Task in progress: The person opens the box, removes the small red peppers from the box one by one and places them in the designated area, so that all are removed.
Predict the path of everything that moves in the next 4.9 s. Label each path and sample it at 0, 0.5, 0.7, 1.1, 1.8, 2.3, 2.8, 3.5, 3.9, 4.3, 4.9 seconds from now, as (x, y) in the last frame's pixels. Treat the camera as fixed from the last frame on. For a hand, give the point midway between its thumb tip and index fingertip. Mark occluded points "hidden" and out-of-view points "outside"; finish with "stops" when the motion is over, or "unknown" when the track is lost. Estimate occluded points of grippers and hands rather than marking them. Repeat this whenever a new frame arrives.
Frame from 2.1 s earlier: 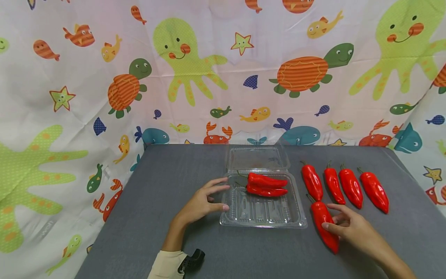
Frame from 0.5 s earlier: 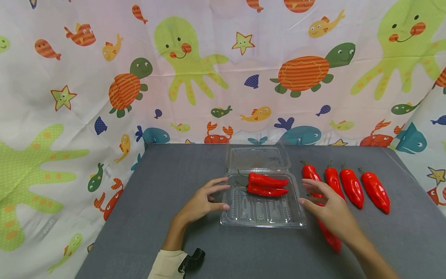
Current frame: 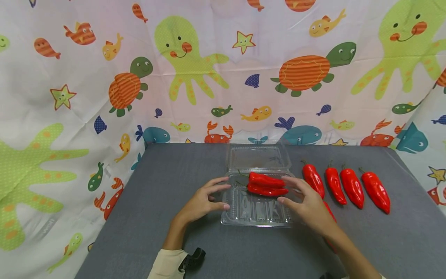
red pepper: (268, 181) (268, 181) (268, 181) (266, 180) (262, 189) (261, 193) (261, 195) (262, 193) (267, 190) (275, 188) (300, 194)
red pepper: (266, 191) (266, 191) (266, 191) (264, 191) (262, 202) (262, 210) stops
right hand: (280, 187) (269, 185) (268, 184) (264, 183) (260, 187) (259, 188) (259, 191) (261, 188) (267, 184) (277, 181) (301, 185)

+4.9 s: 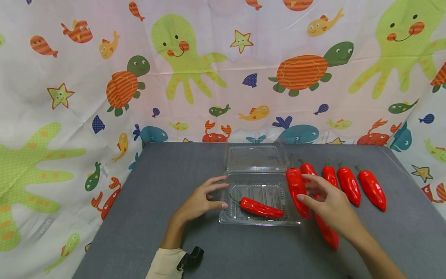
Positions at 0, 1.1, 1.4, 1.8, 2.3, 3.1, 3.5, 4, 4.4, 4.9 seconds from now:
red pepper: (298, 192) (338, 212) (343, 215) (347, 220) (348, 226) stops
right hand: (299, 184) (338, 201) (343, 204) (347, 212) (347, 219) (348, 220) (349, 210) (334, 197) (316, 193) (293, 194)

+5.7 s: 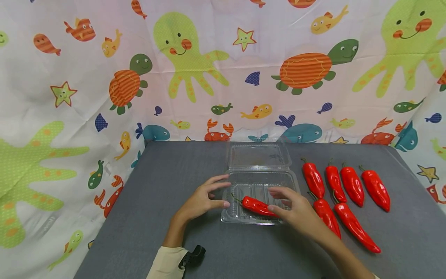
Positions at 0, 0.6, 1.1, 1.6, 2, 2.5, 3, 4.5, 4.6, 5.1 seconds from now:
red pepper: (262, 208) (262, 208) (262, 208) (262, 209) (261, 208) (266, 199) (284, 193) (373, 217) (376, 219) (380, 232)
right hand: (269, 197) (259, 198) (259, 201) (259, 203) (260, 201) (265, 193) (285, 186) (373, 205) (377, 208) (381, 225)

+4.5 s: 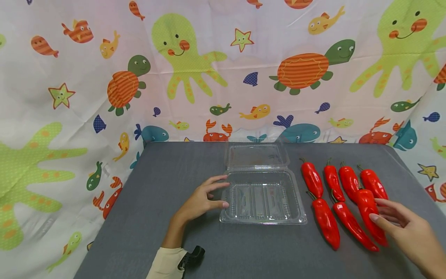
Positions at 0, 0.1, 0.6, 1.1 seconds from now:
red pepper: (371, 216) (374, 219) (378, 231) hidden
right hand: (371, 204) (375, 208) (380, 224) unknown

